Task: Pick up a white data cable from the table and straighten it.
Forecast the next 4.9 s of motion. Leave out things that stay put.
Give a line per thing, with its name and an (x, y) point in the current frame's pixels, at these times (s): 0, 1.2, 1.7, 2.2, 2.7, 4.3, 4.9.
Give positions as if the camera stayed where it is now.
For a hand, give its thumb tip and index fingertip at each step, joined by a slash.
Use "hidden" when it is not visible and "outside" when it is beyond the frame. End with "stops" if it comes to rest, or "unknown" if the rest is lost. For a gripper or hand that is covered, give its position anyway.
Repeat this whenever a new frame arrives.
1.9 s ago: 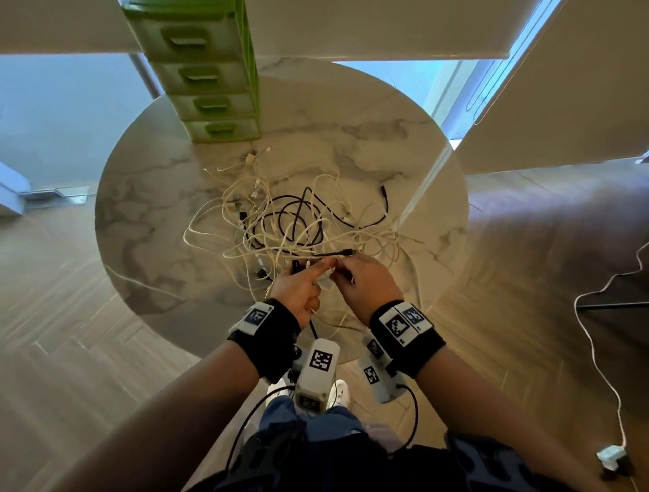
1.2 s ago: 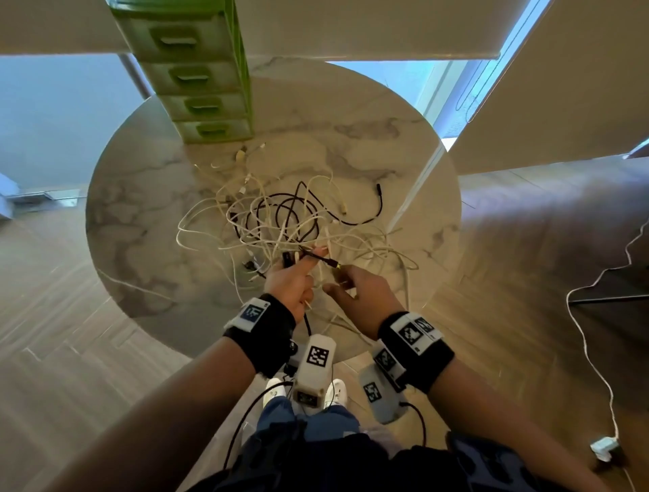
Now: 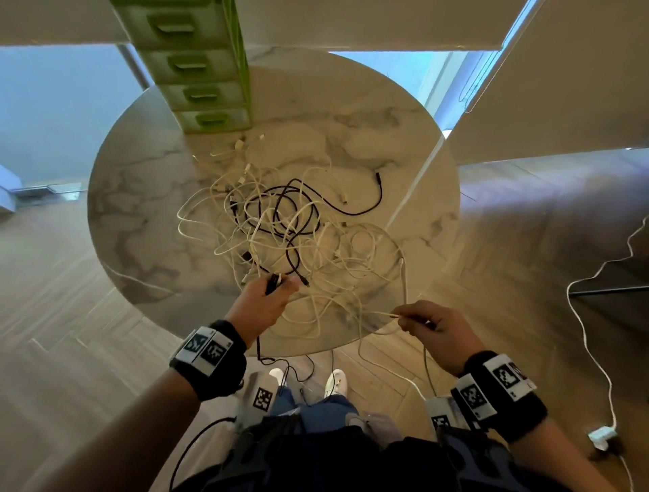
bunch of black and white data cables: (272, 285) (322, 295) (322, 293) (321, 293) (331, 297) (231, 345) (305, 344)
white data cable: (380, 313) (385, 325) (356, 287) (348, 287) (356, 298) (327, 334) (353, 364)
left hand: (296, 277)/(295, 293) (341, 290)/(331, 307) (354, 298)/(352, 304) (356, 292)/(351, 291) (355, 299)/(357, 298) (261, 350)/(263, 348) (349, 358)/(347, 359)
right hand: (401, 319)/(390, 314) (396, 325)/(389, 315) (357, 291)/(343, 297) (348, 277)/(337, 285) (352, 282)/(350, 301) (389, 220)/(388, 223) (312, 297)/(327, 337)

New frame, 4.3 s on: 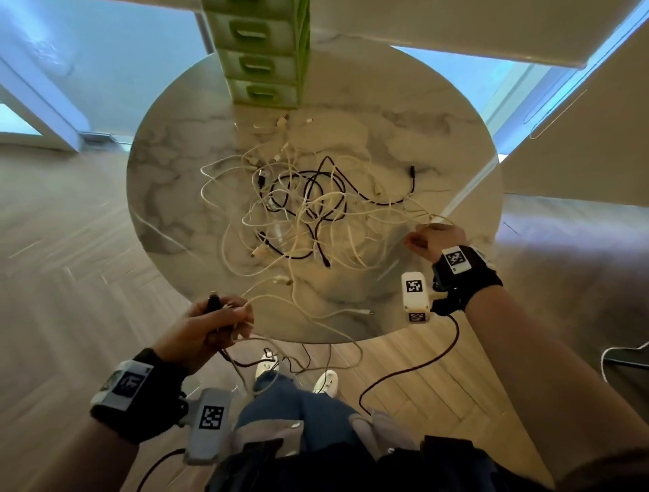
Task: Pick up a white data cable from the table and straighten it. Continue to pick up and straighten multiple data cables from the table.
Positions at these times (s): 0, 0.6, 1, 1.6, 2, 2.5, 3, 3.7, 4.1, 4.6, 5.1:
bunch of black and white data cables: (215, 307) (288, 327) (217, 353) (216, 345) (208, 369) (257, 335) (281, 298) (278, 305) (237, 281) (219, 264) (246, 245)
white data cable: (314, 323) (334, 361) (295, 373) (241, 399) (214, 395) (226, 423) (291, 292) (284, 292) (242, 267) (227, 257) hidden
black data cable: (327, 183) (327, 183) (327, 183) (327, 183) (327, 183) (327, 183) (327, 183) (327, 183) (327, 183) (314, 187) (283, 235)
left hand: (242, 320)/(248, 320) (330, 352)/(328, 353) (250, 325)/(279, 331) (235, 339)/(266, 325) (202, 302)/(195, 343) (263, 341)/(273, 341) (282, 326)/(266, 329) (295, 298)/(302, 310) (249, 272)/(265, 258) (243, 258)/(235, 272) (276, 240)/(270, 242)
right hand: (414, 227)/(413, 230) (310, 283)/(316, 328) (308, 304)/(293, 304) (260, 352)/(237, 362) (243, 393)/(233, 409) (244, 361)/(240, 370) (301, 380)/(292, 399) (293, 289)/(289, 288) (287, 252)/(291, 244) (280, 257)/(285, 255) (283, 260)/(279, 259)

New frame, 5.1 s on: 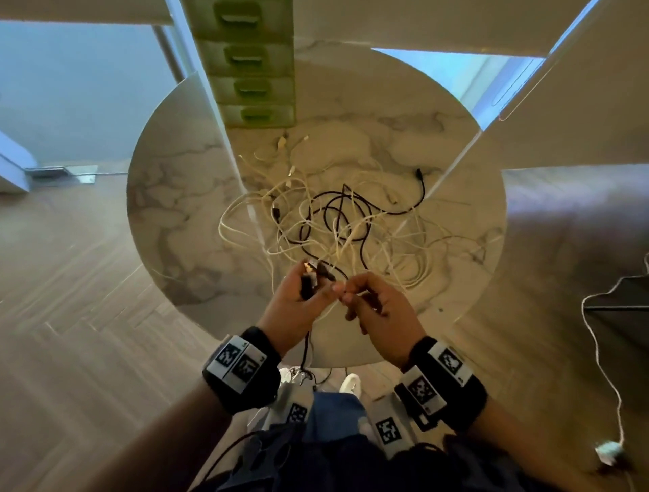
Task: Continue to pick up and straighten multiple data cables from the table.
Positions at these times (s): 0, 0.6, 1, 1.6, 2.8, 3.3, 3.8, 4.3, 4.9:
bunch of black and white data cables: (307, 289) (298, 307) (320, 310) (319, 351) (337, 295) (355, 307) (335, 279) (335, 306) (316, 328)
black data cable: (340, 272) (351, 302) (345, 357) (372, 324) (368, 241) (381, 270) (386, 348) (371, 310) (409, 312)
tangled pile of white cables: (324, 225) (324, 225) (324, 225) (324, 225) (316, 212) (327, 214) (328, 202) (323, 214) (323, 214)
left hand: (337, 280)/(330, 282) (328, 299)/(321, 302) (349, 303)/(350, 308) (345, 290)/(361, 299) (357, 287)/(371, 283) (374, 303)/(385, 299) (345, 208)/(363, 206) (357, 245)/(372, 240) (336, 284)/(334, 282)
right hand: (343, 296)/(343, 298) (349, 324)/(345, 321) (371, 381)/(365, 399) (389, 331)/(371, 327) (367, 196)/(362, 196) (382, 228)/(372, 239) (392, 363)/(386, 370) (372, 301)/(361, 305) (389, 330)/(390, 326)

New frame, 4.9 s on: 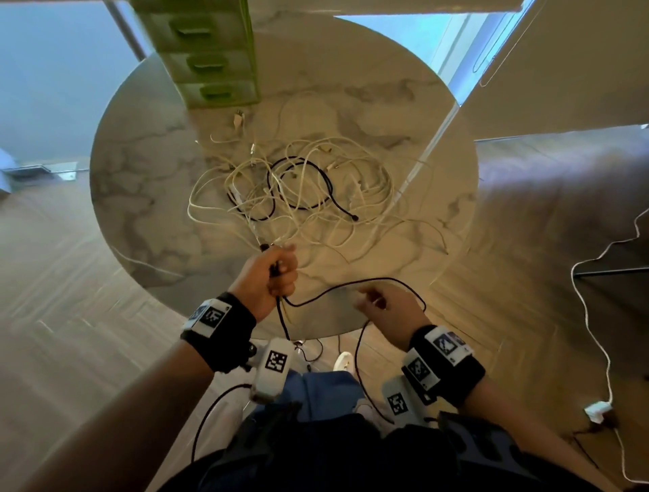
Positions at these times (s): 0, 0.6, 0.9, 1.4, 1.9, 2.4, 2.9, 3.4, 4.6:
bunch of black and white data cables: (278, 299) (286, 291) (294, 301) (328, 323) (343, 377) (340, 396) (318, 386) (344, 382) (292, 371)
black data cable: (375, 280) (294, 301) (293, 318) hidden hidden hidden hidden hidden hidden
white data cable: hidden hidden hidden hidden hidden hidden (416, 364) (416, 364) (415, 277)
left hand: (296, 255)/(294, 253) (290, 272)/(300, 238) (295, 273)/(306, 289) (331, 318)/(351, 326) (350, 345)/(372, 356) (380, 394)/(361, 400) (352, 342)/(329, 381) (353, 400)/(342, 385) (321, 355)/(303, 393)
right hand: (354, 299)/(357, 295) (285, 302)/(278, 314) (292, 304)/(285, 319) (330, 281)/(318, 271) (356, 334)/(337, 311) (352, 380)/(331, 355) (325, 416)/(316, 412) (354, 381)/(344, 378) (402, 274)/(401, 257)

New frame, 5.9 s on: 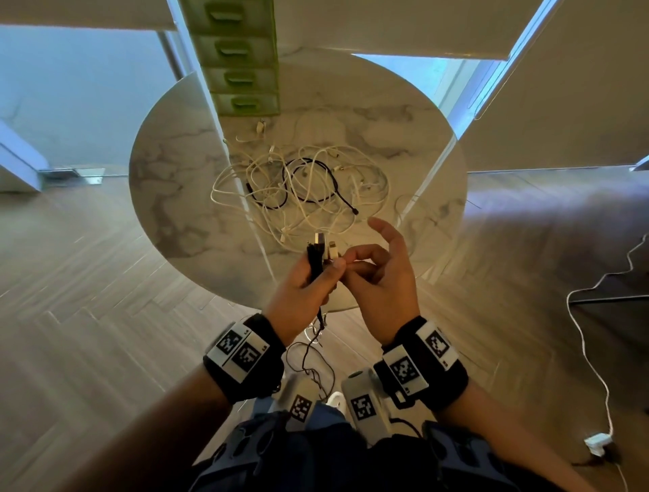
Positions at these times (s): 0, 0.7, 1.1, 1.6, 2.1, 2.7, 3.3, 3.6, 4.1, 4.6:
bunch of black and white data cables: (318, 274) (285, 286) (276, 297) (278, 297) (288, 282) (269, 252) (264, 266) (281, 292) (295, 291) (298, 286)
white data cable: (336, 256) (304, 321) (325, 296) (327, 310) (305, 291) (321, 277) (336, 279) (361, 289) (352, 317) (322, 268)
left hand: (341, 261)/(340, 265) (303, 246)/(293, 272) (305, 290)/(295, 304) (292, 251)/(298, 256) (315, 278)/(315, 284) (283, 211)/(292, 209) (280, 245)/(287, 256) (304, 293)/(303, 308) (321, 274)/(320, 282) (322, 285)/(323, 293)
right hand: (337, 267)/(367, 221) (310, 324)/(303, 301) (349, 280)/(340, 276) (343, 318)/(329, 319) (313, 256)/(311, 269) (334, 287)/(318, 289) (358, 289)/(346, 286) (368, 285)/(356, 284) (354, 322)/(342, 325) (315, 253)/(313, 250)

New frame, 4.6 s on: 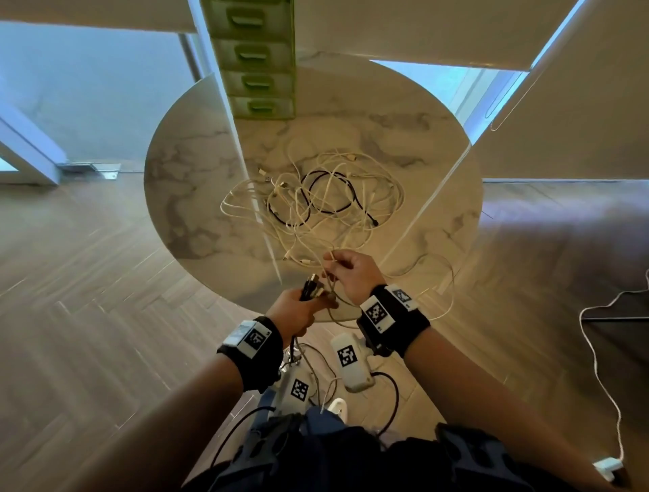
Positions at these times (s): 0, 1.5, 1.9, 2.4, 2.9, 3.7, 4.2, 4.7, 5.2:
bunch of black and white data cables: (306, 294) (302, 275) (302, 263) (300, 268) (296, 277) (310, 264) (286, 276) (291, 299) (280, 325)
white data cable: (332, 279) (359, 274) (377, 262) (356, 264) (366, 253) (352, 275) (399, 349) (376, 373) (351, 347)
left hand: (330, 295)/(331, 303) (321, 247)/(332, 252) (323, 253)/(323, 247) (320, 247)/(323, 248) (314, 248)/(314, 253) (333, 261)/(335, 268) (308, 254)/(306, 261) (313, 297)/(310, 314) (308, 327)/(301, 342)
right hand: (325, 261)/(323, 258) (368, 281)/(356, 279) (385, 269)/(378, 266) (360, 268)/(351, 269) (371, 255)/(362, 250) (349, 239)/(342, 234) (417, 337)/(420, 348) (391, 376)/(387, 380) (347, 356)/(349, 338)

